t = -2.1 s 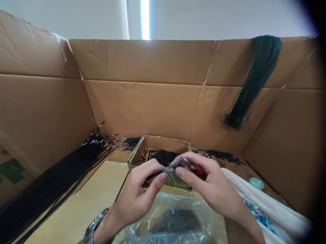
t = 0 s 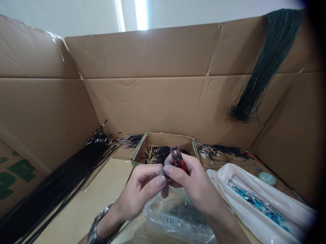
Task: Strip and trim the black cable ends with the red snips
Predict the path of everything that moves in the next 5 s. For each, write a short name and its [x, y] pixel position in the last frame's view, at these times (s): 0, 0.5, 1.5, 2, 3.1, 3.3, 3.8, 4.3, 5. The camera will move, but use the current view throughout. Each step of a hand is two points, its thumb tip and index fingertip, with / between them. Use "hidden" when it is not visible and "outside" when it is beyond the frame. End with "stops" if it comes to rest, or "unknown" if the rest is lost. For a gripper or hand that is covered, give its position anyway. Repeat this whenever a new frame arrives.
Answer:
red snips: [178, 161] [178, 159] [175, 158] [177, 160] outside [208, 235] [194, 218] [199, 215] [204, 219]
black cable: [157, 175] [158, 176] [160, 174] [161, 176] [162, 186] [165, 201] [171, 223] [169, 224] [171, 203]
left hand: [166, 177]/[166, 200] [159, 174]/[156, 202] [159, 171]/[158, 198] [162, 173]/[160, 196] [171, 183]/[169, 198] [172, 196]/[168, 216] [180, 218]/[175, 240] [175, 209]/[170, 228] [176, 208]/[170, 223]
right hand: [162, 165]/[166, 174] [166, 170]/[169, 173] [166, 169]/[171, 172] [168, 172]/[173, 177] outside/[174, 241] [190, 236]/[185, 213] [183, 219]/[181, 243] [187, 216]/[187, 240] [199, 219]/[193, 214]

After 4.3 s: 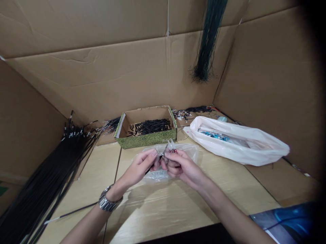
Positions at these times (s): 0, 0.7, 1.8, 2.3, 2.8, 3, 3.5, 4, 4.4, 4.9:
red snips: [173, 149] [180, 154] [168, 159] [168, 159] [174, 157] [172, 157] [171, 156] [172, 157] [169, 156] [168, 159]
black cable: [154, 163] [156, 155] [159, 162] [158, 162] [158, 157] [160, 158] [156, 155] [157, 156] [157, 157] [158, 159]
left hand: [157, 153]/[157, 167] [160, 156]/[158, 167] [161, 164]/[160, 173] [161, 162]/[160, 171] [161, 159]/[159, 169] [161, 160]/[157, 171] [160, 158]/[160, 162] stops
right hand: [165, 153]/[168, 166] [176, 155]/[173, 155] [168, 162]/[167, 165] [169, 161]/[168, 165] [172, 159]/[171, 161] [171, 159]/[170, 162] [173, 159]/[170, 163] [168, 160]/[169, 166] [166, 158]/[167, 164] [167, 160]/[166, 164]

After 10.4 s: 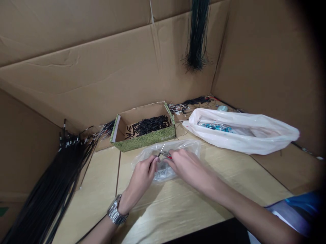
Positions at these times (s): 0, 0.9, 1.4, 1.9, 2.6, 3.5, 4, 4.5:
red snips: [168, 155] [173, 151] [174, 149] [164, 139] [168, 128] [161, 138] hidden hidden
black cable: [156, 158] [153, 156] [150, 165] [135, 161] [135, 142] [116, 144] [120, 149] [122, 149]
left hand: [158, 159]/[158, 169] [156, 157]/[157, 164] [150, 167]/[158, 175] [137, 166]/[144, 158] [135, 146]/[144, 152] [109, 148]/[127, 148] [115, 154]/[127, 149] [118, 150]/[130, 146]
right hand: [169, 159]/[171, 163] [171, 153]/[172, 157] [159, 152]/[161, 153] [139, 143]/[150, 151] [141, 127]/[145, 140] [142, 140]/[134, 134] unknown

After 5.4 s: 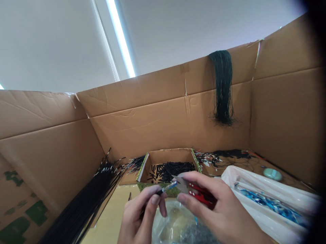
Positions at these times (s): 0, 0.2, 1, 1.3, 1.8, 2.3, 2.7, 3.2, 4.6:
red snips: [195, 192] [199, 201] [188, 192] [184, 190] [184, 188] [280, 202] [244, 232] [194, 231] [213, 218]
black cable: [157, 195] [165, 205] [160, 195] [161, 197] [161, 194] [171, 188] [175, 209] [174, 225] [182, 222]
left hand: [157, 195]/[166, 198] [163, 207]/[173, 221] [156, 203]/[164, 195] [156, 204]/[164, 213] [159, 199]/[164, 219] [174, 194]/[172, 209] [181, 212]/[180, 229] [178, 225]/[179, 243] [179, 232]/[188, 220]
right hand: [175, 196]/[172, 187] [173, 202]/[174, 202] [171, 187]/[174, 193] [169, 189]/[176, 195] [168, 187]/[173, 193] [279, 206]/[274, 205] [228, 223]/[235, 235] [191, 230]/[191, 236] [198, 214]/[203, 227]

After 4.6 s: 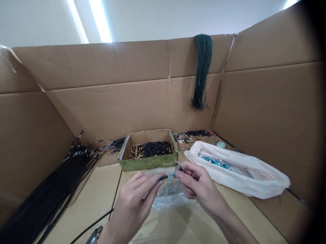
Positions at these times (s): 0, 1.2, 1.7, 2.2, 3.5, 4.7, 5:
red snips: [185, 171] [255, 223] [241, 189] [202, 174] [179, 162] [178, 176] [175, 181]
black cable: [162, 178] outside [189, 214] [175, 173] [152, 170] [151, 184] [153, 190]
left hand: [159, 186]/[167, 176] outside [204, 217]/[198, 211] [177, 173]/[178, 185] [151, 170]/[153, 182] [155, 186]/[158, 189] [154, 192]/[161, 194]
right hand: [175, 170]/[178, 178] [229, 242]/[226, 234] [223, 198]/[222, 200] [194, 172]/[186, 169] [165, 162]/[166, 170] [164, 185]/[167, 192] [161, 190]/[166, 195]

